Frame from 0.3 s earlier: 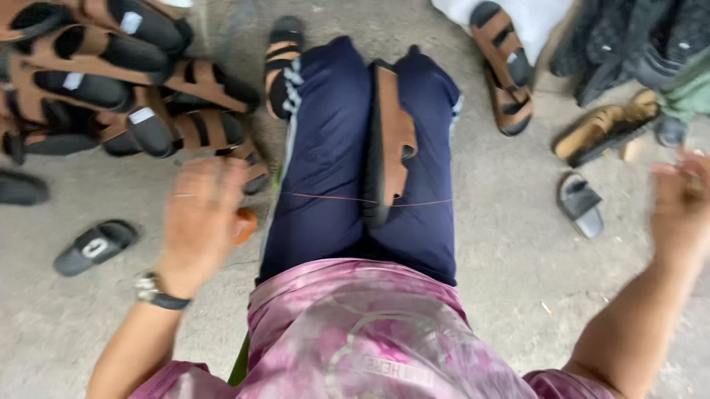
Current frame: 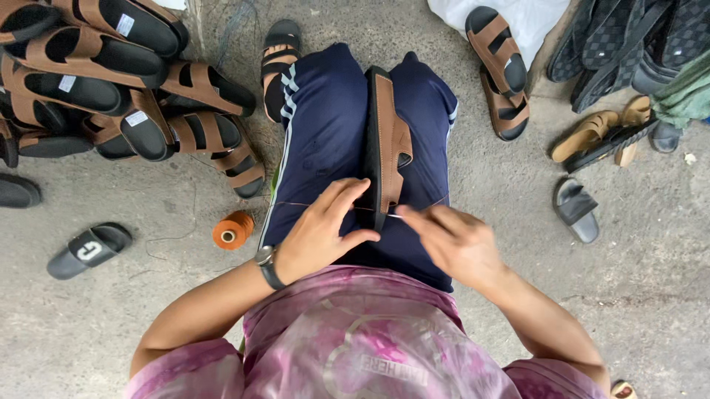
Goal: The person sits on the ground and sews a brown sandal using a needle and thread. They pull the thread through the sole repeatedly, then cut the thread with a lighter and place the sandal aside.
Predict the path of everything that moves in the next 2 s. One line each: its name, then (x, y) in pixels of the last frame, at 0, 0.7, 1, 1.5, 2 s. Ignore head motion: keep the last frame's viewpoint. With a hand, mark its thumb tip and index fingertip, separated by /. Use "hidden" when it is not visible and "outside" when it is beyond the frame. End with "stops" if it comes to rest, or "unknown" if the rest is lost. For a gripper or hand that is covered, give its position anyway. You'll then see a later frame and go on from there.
orange thread: (361, 208) (291, 201) (291, 201) (338, 205) (391, 210)
sewing awl needle: (397, 216) (415, 211) stops
left hand: (378, 233)/(371, 181) (378, 216)/(377, 180) (386, 216)/(380, 182) (374, 243)/(362, 241) (391, 221)/(388, 205)
right hand: (428, 226)/(413, 211) (424, 214)/(390, 200) (415, 218)/(388, 199) (402, 223)/(408, 212) (442, 237)/(407, 212)

